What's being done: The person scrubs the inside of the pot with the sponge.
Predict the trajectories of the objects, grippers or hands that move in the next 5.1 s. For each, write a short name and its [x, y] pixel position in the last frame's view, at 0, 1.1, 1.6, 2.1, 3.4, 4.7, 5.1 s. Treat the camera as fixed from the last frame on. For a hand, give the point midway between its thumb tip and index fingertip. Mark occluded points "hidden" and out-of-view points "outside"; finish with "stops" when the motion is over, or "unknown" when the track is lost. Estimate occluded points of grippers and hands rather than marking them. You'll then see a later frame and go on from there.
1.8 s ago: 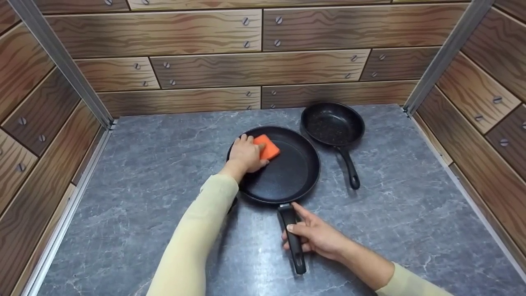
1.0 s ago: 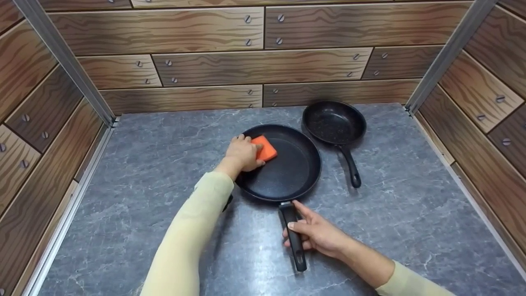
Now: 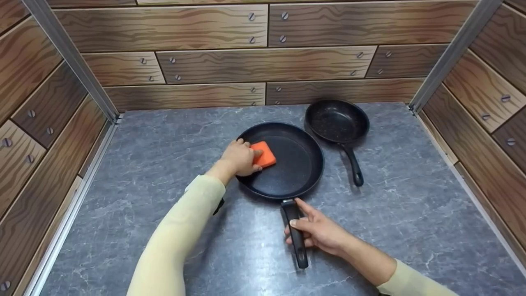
orange sponge: [261, 155] [259, 164] [260, 168] [263, 172] [275, 181] [290, 181] [295, 178]
left hand: [270, 166] [269, 174] [269, 178] [270, 181] [283, 190] [297, 189] [302, 186]

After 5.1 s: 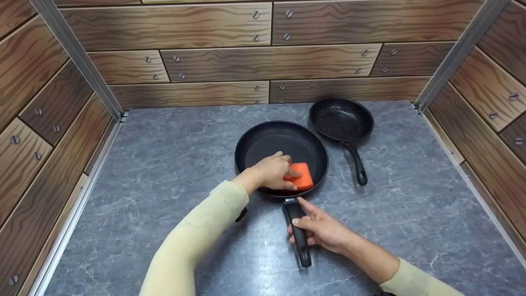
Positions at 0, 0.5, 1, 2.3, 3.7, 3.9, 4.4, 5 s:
orange sponge: [298, 177] [302, 174] [305, 170] [306, 156] [279, 141] [274, 142] [267, 146] [265, 154]
left hand: [305, 185] [309, 182] [312, 179] [314, 166] [289, 153] [282, 154] [275, 159] [271, 167]

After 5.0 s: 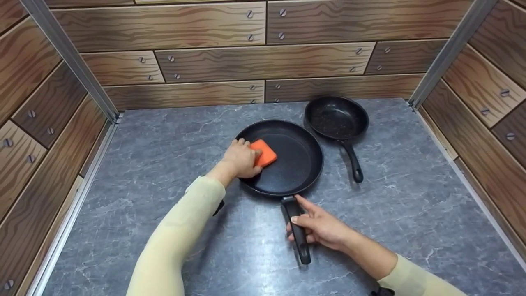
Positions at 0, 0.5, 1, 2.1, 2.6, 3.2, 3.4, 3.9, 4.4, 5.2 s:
orange sponge: [261, 153] [263, 160] [270, 165] [285, 166] [293, 162] [294, 156] [293, 153] [281, 148] [275, 153] [248, 152]
left hand: [268, 166] [272, 171] [278, 176] [293, 178] [301, 173] [302, 167] [300, 164] [289, 160] [282, 164] [256, 163]

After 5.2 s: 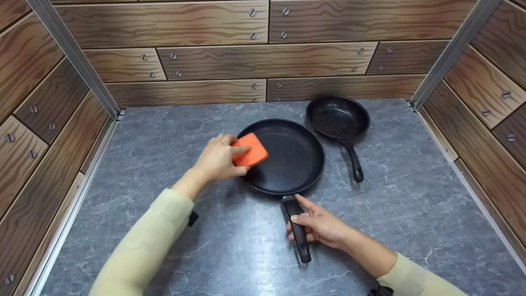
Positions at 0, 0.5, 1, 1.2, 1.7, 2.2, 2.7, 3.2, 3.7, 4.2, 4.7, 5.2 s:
orange sponge: [249, 150] [209, 162] [192, 180] [189, 182] [184, 188] stops
large black frying pan: [279, 157] [278, 157] [278, 157] [278, 157] [279, 157] [278, 157] [278, 157] [278, 157] [278, 157] [278, 156] [265, 151] [244, 143]
left hand: [257, 161] [221, 172] [204, 187] [201, 190] [194, 196] [190, 199] [224, 182] [253, 178] [260, 185] [259, 186] [247, 176] [225, 166]
right hand: [301, 208] [301, 208] [301, 208] [301, 208] [301, 208] [301, 208] [308, 204] [325, 184] [322, 184] [320, 183] [307, 179] [284, 170]

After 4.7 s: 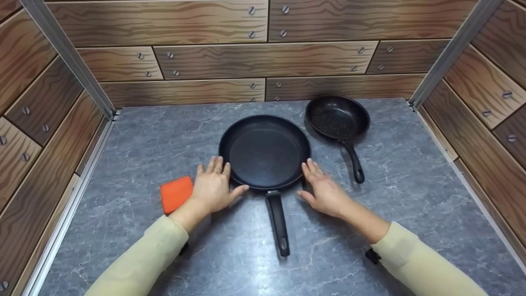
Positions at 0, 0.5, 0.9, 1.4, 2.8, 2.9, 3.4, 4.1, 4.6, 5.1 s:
large black frying pan: [265, 152] [243, 143] [231, 137] [222, 132] [216, 129] stops
left hand: [246, 178] [224, 168] [212, 160] unknown
right hand: [308, 181] [284, 171] [271, 163] [262, 158] [291, 134] [304, 130] [352, 129] [364, 140] [363, 143] [362, 145]

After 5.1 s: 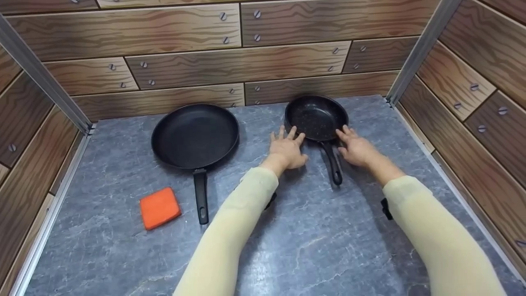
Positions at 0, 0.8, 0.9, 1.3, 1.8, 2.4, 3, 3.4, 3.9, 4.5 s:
small speckled black frying pan: [316, 118] [300, 131] [298, 132] [288, 140] [277, 150] [270, 159] [265, 167] stops
right hand: [343, 143] [329, 155] unknown

